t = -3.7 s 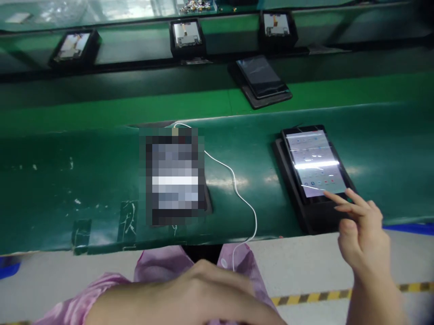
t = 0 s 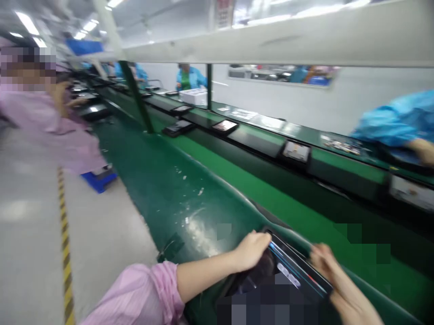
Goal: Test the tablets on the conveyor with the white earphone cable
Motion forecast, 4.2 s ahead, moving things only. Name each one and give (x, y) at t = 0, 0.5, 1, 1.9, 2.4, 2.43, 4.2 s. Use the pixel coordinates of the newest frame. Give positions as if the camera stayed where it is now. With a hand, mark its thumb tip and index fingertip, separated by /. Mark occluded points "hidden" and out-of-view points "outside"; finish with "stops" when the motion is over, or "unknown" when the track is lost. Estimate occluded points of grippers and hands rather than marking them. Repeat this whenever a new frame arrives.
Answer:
black tablet: (278, 284) (258, 291) (350, 287) outside stops
black foam tray: (268, 293) (256, 299) (329, 282) outside stops
left hand: (277, 237)/(276, 254) (266, 296)/(265, 247) (281, 284)/(286, 236) outside outside outside outside

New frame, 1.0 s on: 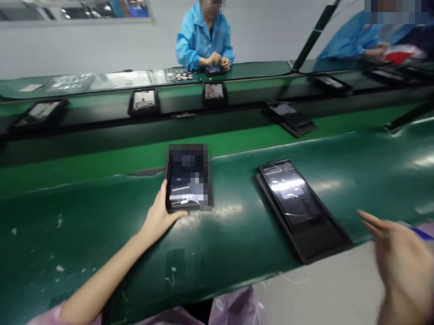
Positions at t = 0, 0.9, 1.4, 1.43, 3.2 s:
white earphone cable: hidden (333, 196) (342, 238) (337, 242) (231, 267)
black tablet: (188, 177) (221, 128) stops
black foam tray: (189, 182) (225, 139) stops
black tablet: (290, 193) (285, 191) (256, 203) (249, 206) (183, 287)
black foam tray: (304, 217) (296, 217) (260, 233) (251, 235) (200, 263)
left hand: (183, 209)/(166, 178) (279, 211)/(260, 182) (234, 219)/(231, 187) (225, 222)/(223, 190) (100, 296)/(130, 278)
right hand: (370, 210)/(353, 211) (311, 197)/(301, 199) (306, 221)/(299, 227) (298, 222)/(292, 227) (210, 272)/(207, 269)

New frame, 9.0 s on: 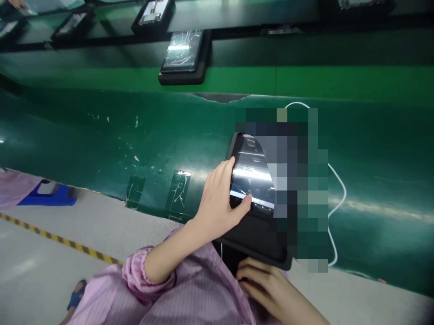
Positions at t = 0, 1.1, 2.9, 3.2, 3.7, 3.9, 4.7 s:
white earphone cable: (341, 200) hidden hidden hidden hidden (336, 230) (322, 164)
black tablet: (259, 176) (268, 178) (267, 177) (268, 171) (264, 179) stops
left hand: (248, 194)/(237, 158) (257, 189)/(242, 158) (259, 194)/(243, 159) (253, 195)/(242, 159) (252, 193)/(240, 159) (252, 201)/(242, 162) (253, 227)/(240, 164)

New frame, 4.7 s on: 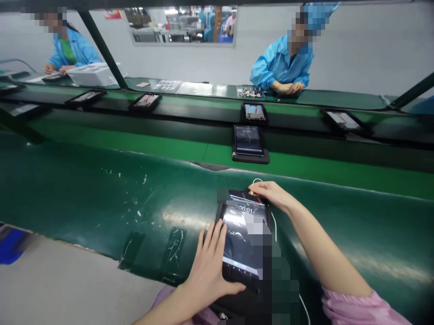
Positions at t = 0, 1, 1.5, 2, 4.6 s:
white earphone cable: (276, 230) (296, 250) (299, 269) (299, 266) (325, 223)
black tablet: (244, 237) (244, 237) (245, 239) (244, 236) (242, 258)
black foam tray: (241, 257) (241, 257) (241, 257) (241, 257) (236, 291)
left hand: (239, 286)/(227, 223) (246, 295)/(226, 223) (241, 289)/(225, 223) (229, 276)/(221, 225) (199, 289)/(205, 278)
right hand: (246, 187)/(251, 193) (244, 190)/(250, 193) (245, 185)/(245, 189) (247, 181)/(247, 185) (296, 218)/(296, 219)

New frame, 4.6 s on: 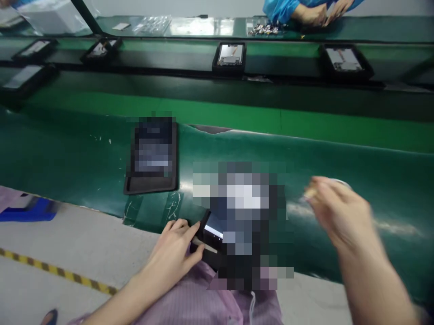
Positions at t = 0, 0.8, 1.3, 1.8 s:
white earphone cable: (336, 181) (271, 148) (268, 154) (307, 213)
black tablet: (237, 217) (236, 212) (240, 203) (238, 209)
black foam tray: (231, 242) (240, 233) stops
left hand: (196, 241)/(202, 232) (215, 264)/(214, 190) (217, 263)/(214, 196) (224, 248)/(215, 189)
right hand: (301, 178)/(299, 180) (258, 150)/(262, 161) (251, 156)/(261, 170) (252, 285)/(233, 264)

